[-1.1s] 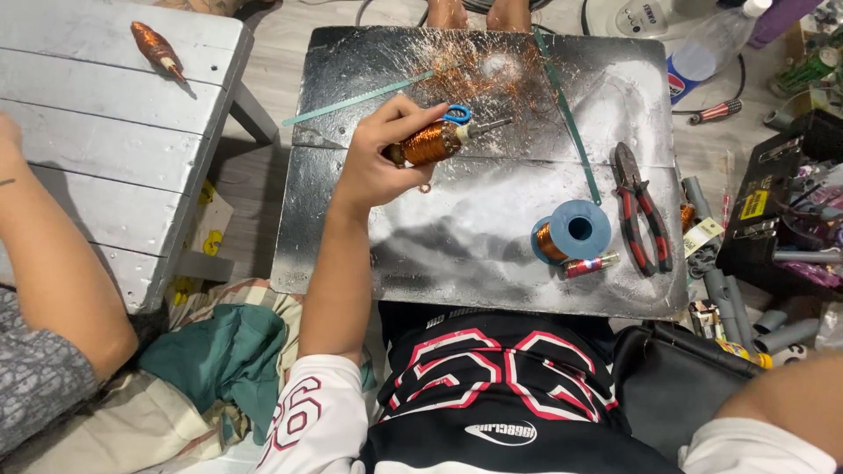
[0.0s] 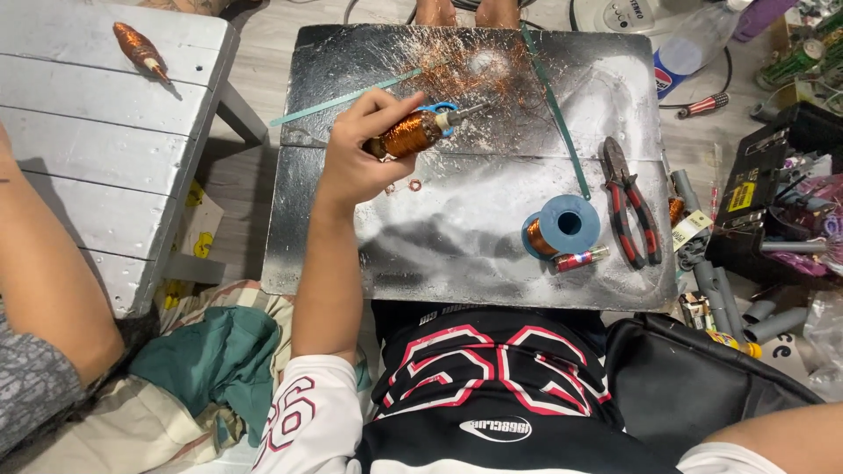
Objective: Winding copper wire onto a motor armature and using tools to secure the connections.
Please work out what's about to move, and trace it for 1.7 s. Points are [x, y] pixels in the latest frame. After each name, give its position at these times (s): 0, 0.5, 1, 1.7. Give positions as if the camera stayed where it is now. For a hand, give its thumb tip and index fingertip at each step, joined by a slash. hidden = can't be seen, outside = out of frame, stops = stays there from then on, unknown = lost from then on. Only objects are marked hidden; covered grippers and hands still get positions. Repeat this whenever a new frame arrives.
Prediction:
copper-wound motor armature: [411, 133] [392, 123] [421, 163] [451, 172]
left hand: [413, 153]/[422, 98] [402, 148]/[401, 86] [432, 187]/[438, 127] [441, 192]/[475, 148]

